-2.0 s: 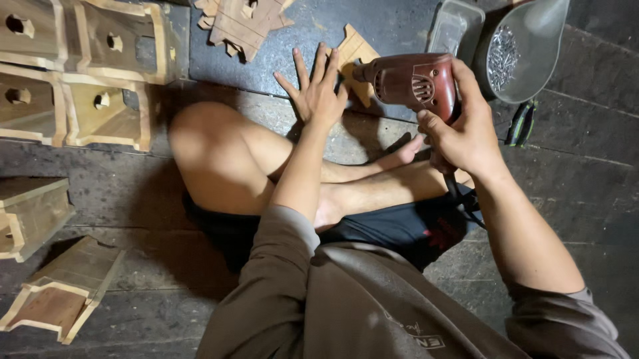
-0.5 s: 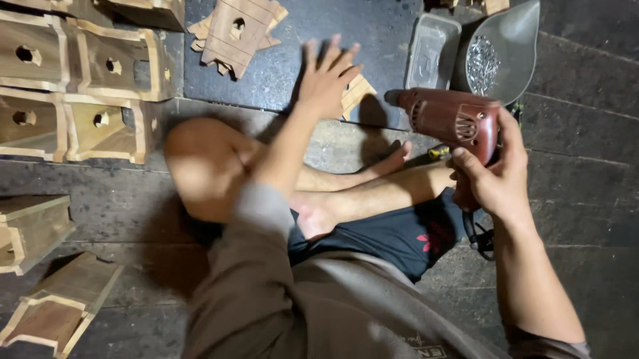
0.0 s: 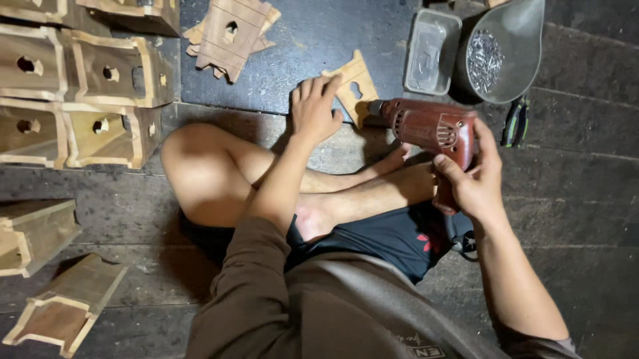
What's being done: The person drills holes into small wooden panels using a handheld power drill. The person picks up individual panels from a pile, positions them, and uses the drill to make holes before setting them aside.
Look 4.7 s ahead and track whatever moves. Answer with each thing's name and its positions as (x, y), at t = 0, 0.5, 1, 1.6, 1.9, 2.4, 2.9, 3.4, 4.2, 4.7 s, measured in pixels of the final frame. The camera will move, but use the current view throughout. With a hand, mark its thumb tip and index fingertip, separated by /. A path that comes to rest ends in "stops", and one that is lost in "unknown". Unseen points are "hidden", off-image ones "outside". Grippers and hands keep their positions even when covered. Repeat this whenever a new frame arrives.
red power drill: (431, 126) (417, 126) (410, 122) (394, 117) (404, 104) (384, 68) (377, 64) (371, 64) (391, 91) (382, 90)
left hand: (339, 114)/(340, 79) (353, 111)/(344, 82) (353, 111)/(341, 85) (344, 125)/(341, 79) (354, 124)/(338, 80) (332, 80)/(329, 61) (330, 80)/(330, 64) (341, 93)/(329, 61) (343, 92)/(328, 56) (346, 107)/(327, 56)
right hand: (441, 158)/(472, 117) (426, 154)/(454, 116) (419, 150)/(443, 106) (403, 147)/(420, 99) (418, 137)/(435, 84) (398, 95)/(414, 45) (393, 93)/(402, 35) (384, 92)/(392, 36) (404, 119)/(418, 68) (394, 121)/(407, 62)

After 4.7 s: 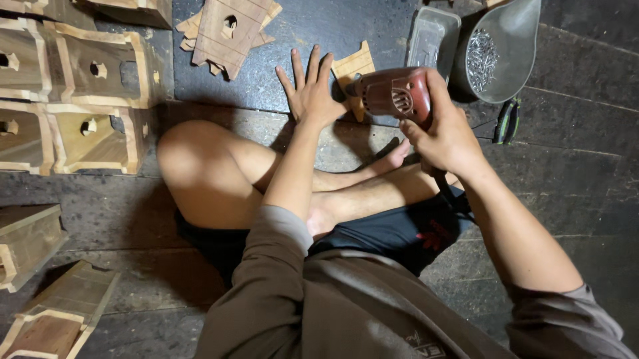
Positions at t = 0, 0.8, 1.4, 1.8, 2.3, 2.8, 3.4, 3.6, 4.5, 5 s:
red power drill: (394, 94) (547, 173) (481, 232) (476, 228) (476, 230) (476, 232) (485, 229) (505, 236) (440, 136) (425, 131)
light wooden panel with keyhole: (356, 78) (336, 81) outside outside (228, 28) stops
light wooden panel with keyhole: hidden hidden hidden outside outside (350, 57) (332, 19) (342, 14) (356, 82) (355, 79)
light wooden panel with keyhole: hidden hidden hidden hidden hidden (360, 68) (339, 14) (351, 5) (319, 39) (319, 39)
left hand: (348, 107)/(329, 53) (355, 102)/(326, 64) (260, 39)/outside (263, 1)/outside outside (328, 62)/(368, 34) (362, 52)/(323, 6) (344, 50)/outside (349, 108)/(340, 73) (356, 112)/(337, 72)
right hand: (405, 126)/(420, 67) (541, 214)/(558, 187) (477, 250)/(473, 237) (470, 247)/(464, 236) unknown

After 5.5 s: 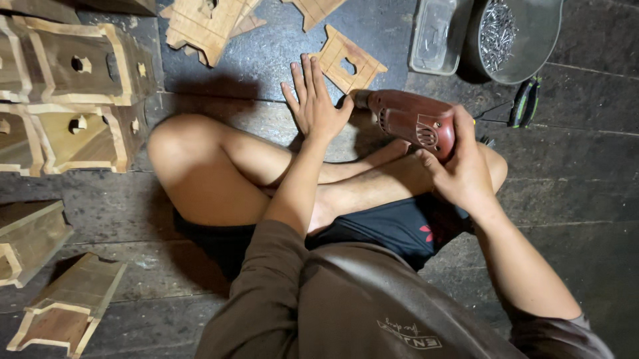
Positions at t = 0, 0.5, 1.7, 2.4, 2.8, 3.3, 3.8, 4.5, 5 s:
red power drill: (413, 119) (398, 115) (376, 67) (352, 62) (383, 76) (385, 82) (371, 81) (465, 110) (441, 121)
light wooden panel with keyhole: (348, 65) (347, 68) (337, 64) (334, 65) (340, 61) (342, 62) (340, 63) (347, 68) (348, 83)
left hand: (349, 99)/(313, 60) (358, 102)/(312, 62) (318, 73)/(313, 51) (335, 86)/(309, 50) (333, 89)/(314, 49) (336, 84)/(313, 50) (346, 97)/(312, 49) (345, 101)/(362, 60) (344, 105)/(338, 64)
right hand: (423, 154)/(451, 106) (411, 149)/(427, 97) (386, 97)/(399, 46) (373, 96)/(373, 29) (397, 109)/(405, 62) (399, 116)/(410, 65) (390, 117)/(395, 48) (468, 146)/(504, 98) (446, 154)/(479, 109)

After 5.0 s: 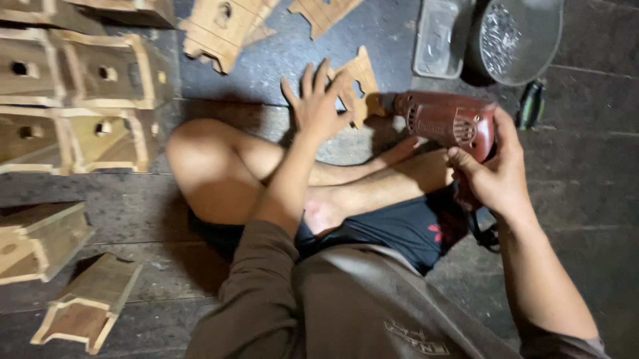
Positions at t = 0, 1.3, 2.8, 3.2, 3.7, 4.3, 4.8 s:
red power drill: (447, 120) (403, 121) (370, 68) (367, 69) (402, 91) (390, 97) (387, 96)
light wooden panel with keyhole: (356, 88) (359, 81) (356, 73) stops
left hand: (353, 110)/(347, 70) (362, 117)/(338, 69) (346, 92)/(324, 60) (349, 95)/(320, 61) (343, 96)/(325, 59) (354, 96)/(325, 59) (357, 106)/(323, 59)
right hand: (453, 152)/(485, 107) (415, 153)/(432, 98) (388, 104)/(387, 52) (387, 105)/(386, 46) (412, 122)/(424, 67) (405, 132)/(411, 71) (405, 134)/(412, 73)

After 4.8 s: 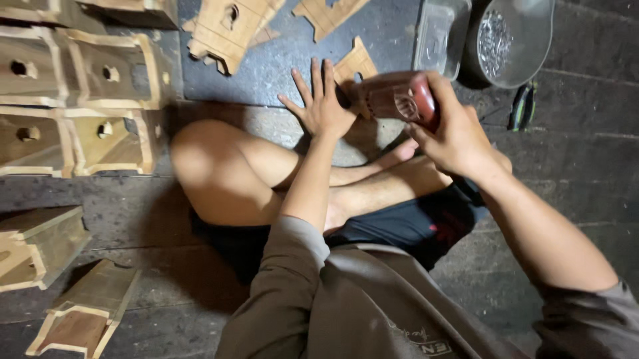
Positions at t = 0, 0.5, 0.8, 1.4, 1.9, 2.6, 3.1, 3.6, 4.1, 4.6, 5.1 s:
red power drill: (395, 97) (497, 131) (503, 136) (499, 130) (493, 137) (422, 129) (423, 126) (408, 116) (413, 114) (376, 76) (367, 80)
light wooden panel with keyhole: (357, 76) (334, 81) (290, 18) (222, 23) stops
light wooden panel with keyhole: (330, 8) (330, 8) (330, 8) (330, 8) (353, 74) (348, 78) (349, 75) (349, 76) (349, 77) (339, 75) (340, 74)
left hand: (359, 108)/(326, 61) (363, 106)/(337, 68) (309, 58)/outside (325, 25)/outside (335, 99)/(343, 70) (350, 107)/(319, 70) (355, 109)/(319, 70) (363, 111)/(319, 70) (360, 114)/(321, 70) (324, 84)/(314, 68) (328, 82)/(317, 70)
right hand: (412, 134)/(420, 74) (498, 163)/(522, 144) (496, 166)/(520, 152) (488, 158)/(512, 146) (474, 166)/(515, 144) (428, 158)/(462, 124) (428, 156)/(459, 113) (423, 146)/(436, 91) (429, 147)/(437, 92) (391, 104)/(397, 53) (386, 114)/(388, 55)

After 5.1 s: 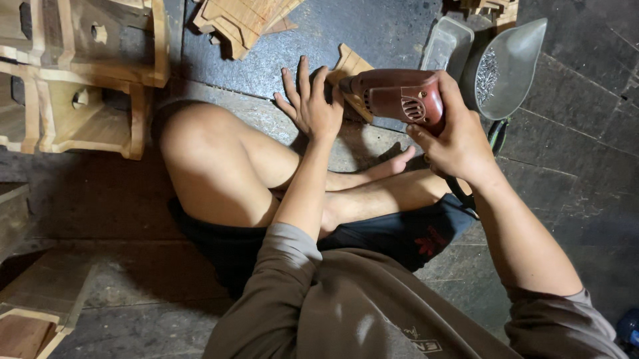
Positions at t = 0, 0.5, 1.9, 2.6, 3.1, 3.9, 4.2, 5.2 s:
red power drill: (399, 96) (395, 99) (413, 114) (486, 137) (449, 144) (438, 145) (433, 140) (458, 119)
light wooden panel with keyhole: (352, 79) (353, 80) (362, 81) (365, 89) (368, 83) (371, 88) (372, 88) (369, 82)
left hand: (338, 85)/(329, 71) (355, 97)/(325, 68) (366, 109)/(324, 65) (354, 107)/(366, 68) (353, 113)/(362, 58) (364, 116)/(352, 72) (366, 116)/(351, 72) (352, 110)/(333, 65)
right hand: (412, 132)/(425, 75) (405, 136)/(415, 84) (421, 151)/(435, 95) (485, 167)/(520, 128) (453, 174)/(483, 136) (443, 174)/(472, 137) (438, 171)/(465, 126) (460, 150)/(486, 104)

